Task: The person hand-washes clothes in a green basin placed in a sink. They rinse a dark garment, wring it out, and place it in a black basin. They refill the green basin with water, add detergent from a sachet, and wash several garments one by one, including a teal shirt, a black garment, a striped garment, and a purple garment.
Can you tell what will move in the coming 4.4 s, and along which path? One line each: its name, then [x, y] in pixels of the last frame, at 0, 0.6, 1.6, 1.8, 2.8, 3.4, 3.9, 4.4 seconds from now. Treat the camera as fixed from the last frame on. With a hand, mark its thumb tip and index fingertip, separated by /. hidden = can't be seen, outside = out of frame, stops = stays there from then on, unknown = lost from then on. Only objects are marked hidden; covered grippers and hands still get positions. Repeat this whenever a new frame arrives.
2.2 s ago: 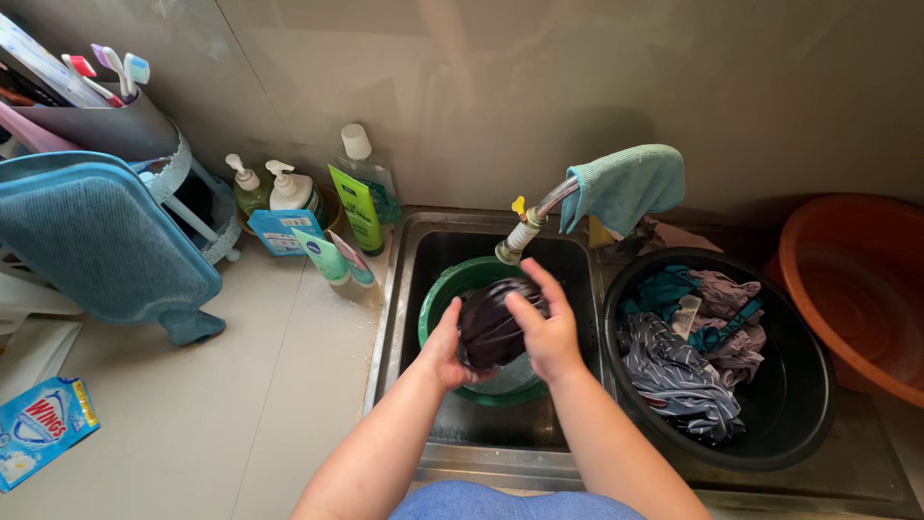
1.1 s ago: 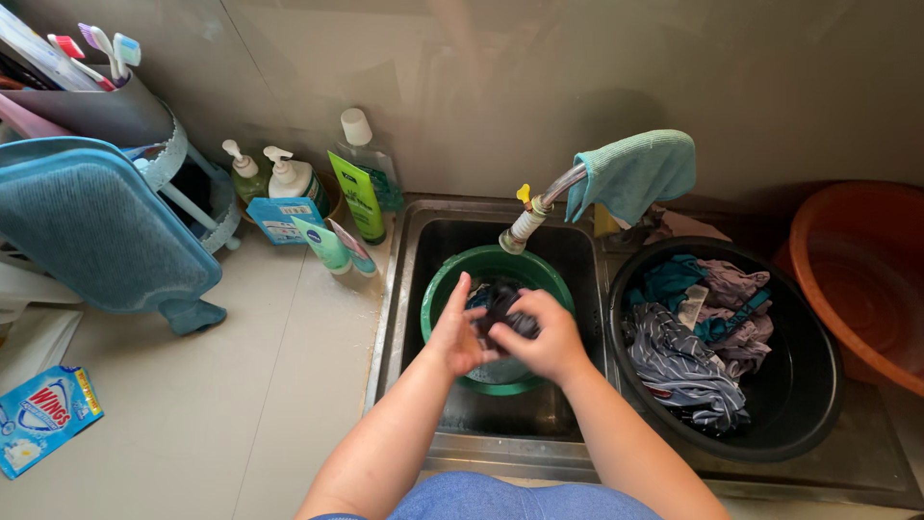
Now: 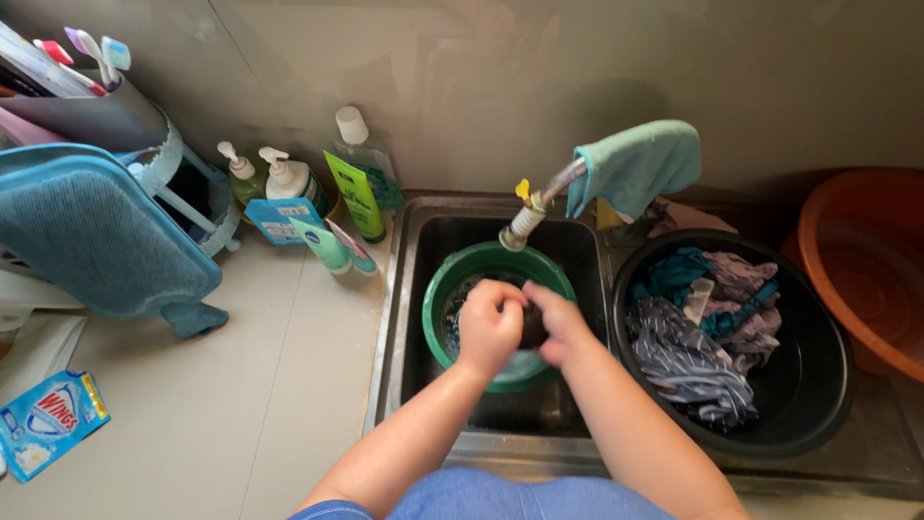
dark garment: [530, 325] [736, 319] [653, 302] stops
teal shirt: hidden [499, 308] [491, 302] [501, 312] [488, 322] [529, 287] [510, 323] [492, 323]
left hand: [515, 299]/[520, 299] [634, 307]/[632, 265] [496, 338]/[490, 330] [504, 310]/[493, 311] [474, 347]/[473, 344] [509, 330]/[477, 280] [492, 311]/[486, 301] [480, 374]/[482, 364]
right hand: [530, 285]/[518, 293] [771, 275]/[783, 270] [593, 290]/[595, 282] [533, 319]/[538, 291] [494, 370]/[491, 357] [548, 257]/[571, 261] [536, 332]/[536, 324] [512, 375]/[507, 356]

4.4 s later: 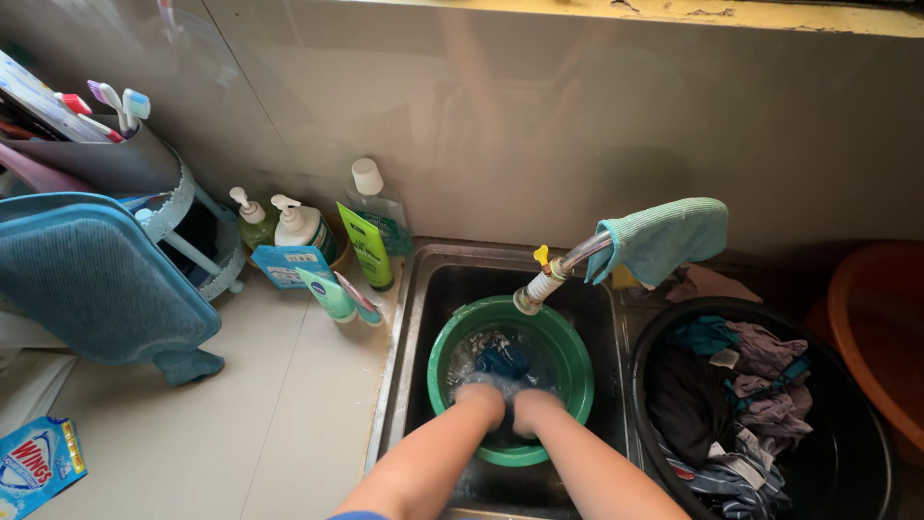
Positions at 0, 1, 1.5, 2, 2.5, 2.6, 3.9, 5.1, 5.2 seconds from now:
left hand: [488, 421]/[490, 409] [504, 333]/[512, 345] [495, 408]/[494, 404] [476, 310]/[498, 318] [505, 358]/[516, 365] [505, 352]/[515, 359] [494, 343]/[507, 352] [502, 410]/[491, 396] [497, 406]/[489, 396]
right hand: [522, 425]/[517, 403] [502, 354]/[517, 357] [525, 439]/[502, 383] [520, 380]/[528, 353] [507, 333]/[521, 341] [499, 339]/[507, 349] [495, 371]/[492, 361] [516, 436]/[497, 398] [518, 431]/[508, 402]

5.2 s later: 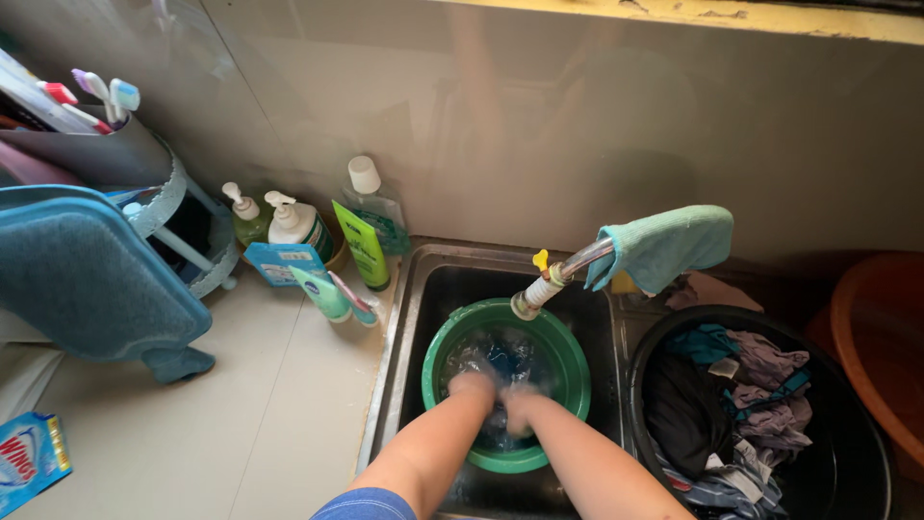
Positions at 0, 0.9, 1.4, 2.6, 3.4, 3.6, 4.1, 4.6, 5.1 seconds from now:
teal shirt: [502, 373] [513, 333] [512, 387] [540, 371] [517, 377] [523, 382] [509, 381] [544, 378] [532, 369]
left hand: [493, 400]/[485, 390] [467, 281]/[484, 292] [496, 329]/[536, 352] [464, 331]/[521, 360] [480, 334]/[507, 316] [475, 313]/[494, 338] [498, 324]/[514, 331] [546, 382]/[553, 365] [581, 456]/[587, 442]
right hand: [513, 425]/[504, 397] [519, 355]/[526, 329] [517, 411]/[509, 357] [556, 362]/[562, 313] [575, 348]/[521, 348] [557, 353]/[534, 346] [502, 412]/[516, 373] [556, 335]/[538, 337] [506, 324]/[512, 333]

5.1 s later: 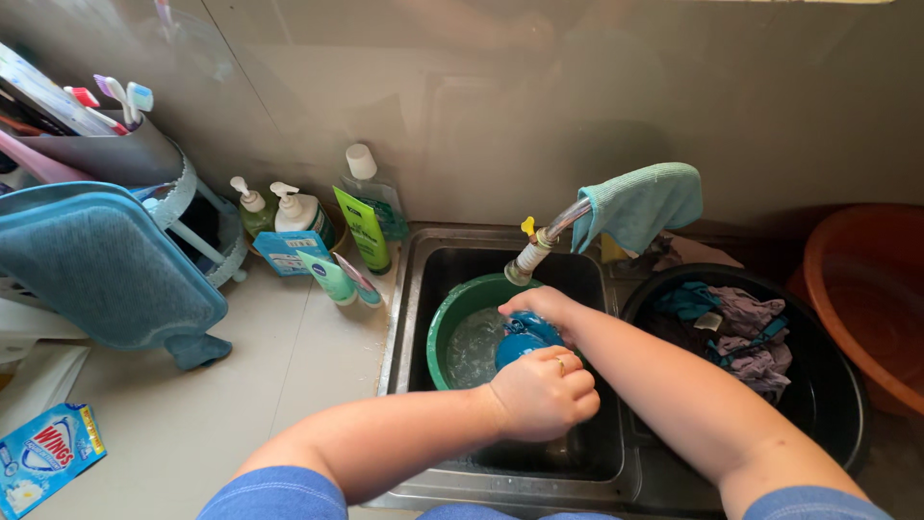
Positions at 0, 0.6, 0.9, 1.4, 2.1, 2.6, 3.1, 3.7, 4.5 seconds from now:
teal shirt: [525, 342] [524, 375] [558, 374] [798, 354] [738, 381] stops
green plastic basin: [494, 347] [494, 347] [494, 347] [494, 347] [494, 347] [503, 332] [527, 332] [501, 369] [525, 384]
left hand: [574, 414]/[578, 401] [561, 439]/[561, 430] [544, 354]/[545, 344] [733, 388]/[688, 373] [489, 400]/[484, 392] [458, 383]/[459, 392] [478, 338]/[481, 350] [521, 326]/[514, 326] [534, 315]/[534, 312]
right hand: [503, 308]/[509, 317] [500, 337]/[505, 339] [566, 318]/[561, 340] [879, 254]/[839, 265] [631, 348]/[641, 319] [491, 414]/[485, 397] [514, 374]/[505, 365] [535, 351]/[524, 348] [548, 337]/[532, 328]

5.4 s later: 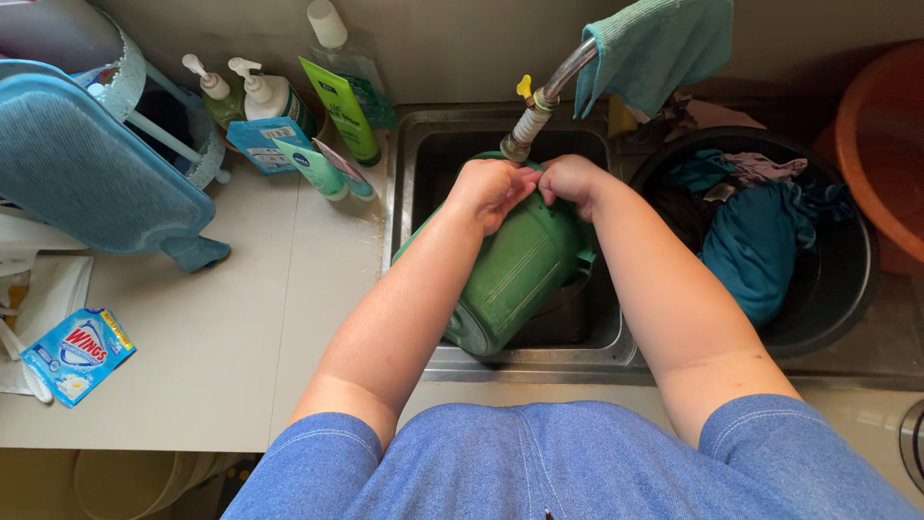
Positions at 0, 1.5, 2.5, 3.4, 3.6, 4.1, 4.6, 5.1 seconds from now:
green plastic basin: [505, 263] [485, 208] [498, 201] [505, 203] [504, 200] [501, 197] [490, 185] [483, 174]
left hand: [522, 180]/[529, 168] [429, 227]/[433, 226] [433, 220]/[437, 218] [439, 216]/[447, 216] [437, 214]/[443, 216] [436, 213]/[440, 212] [428, 209]/[434, 206] [426, 194]/[430, 198]
right hand: [550, 200]/[535, 191] [605, 195]/[596, 175] [673, 130]/[670, 94] [647, 124]/[663, 102] [649, 123]/[667, 122] [570, 213]/[577, 188] [553, 230]/[552, 240] [548, 193]/[558, 203]

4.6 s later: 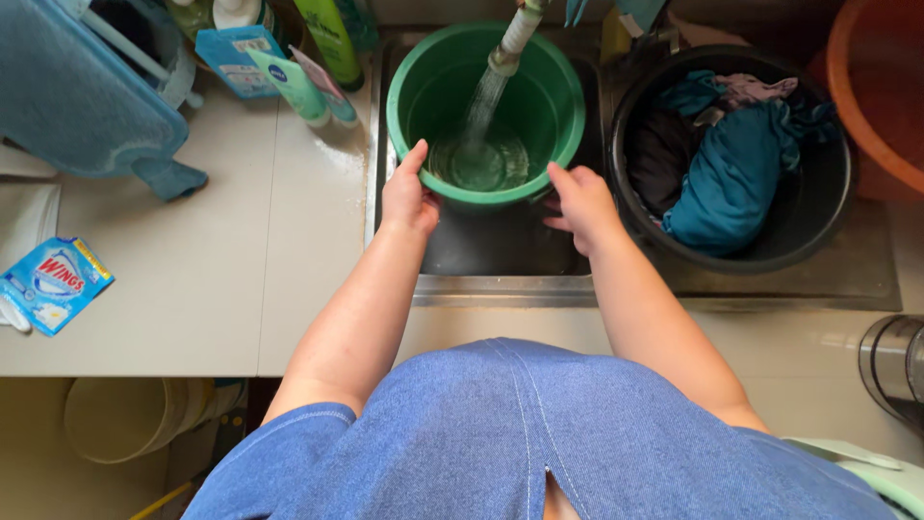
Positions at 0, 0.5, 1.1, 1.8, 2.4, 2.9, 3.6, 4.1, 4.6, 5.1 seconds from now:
green plastic basin: [487, 116] [480, 103] [477, 113] [492, 183] [500, 183] [505, 198] [514, 191] stops
faucet spout with yellow valve: [528, 12] [528, 12] [528, 12] [528, 12] [541, 30] [568, 53] stops
blue detergent sachet: [240, 61] [240, 61] [240, 61] [240, 61] [240, 61] [240, 61] [240, 61] [240, 61] [249, 54] [206, 8]
left hand: [421, 144]/[427, 141] [418, 127]/[422, 132] [422, 141]/[421, 150] [478, 90]/[473, 64] [517, 25]/[544, 4] [502, 86]/[546, 29] [455, 220]/[439, 173] [335, 145]/[340, 129] [219, 46]/[224, 18] outside
right hand: [551, 166]/[549, 179] [548, 125]/[558, 137] [537, 147]/[550, 147] [546, 215]/[556, 218] [551, 221]/[560, 223] [561, 230]/[569, 231] [558, 232]/[568, 216] [485, 201]/[470, 183] [389, 131]/[373, 112] [388, 131]/[375, 119]

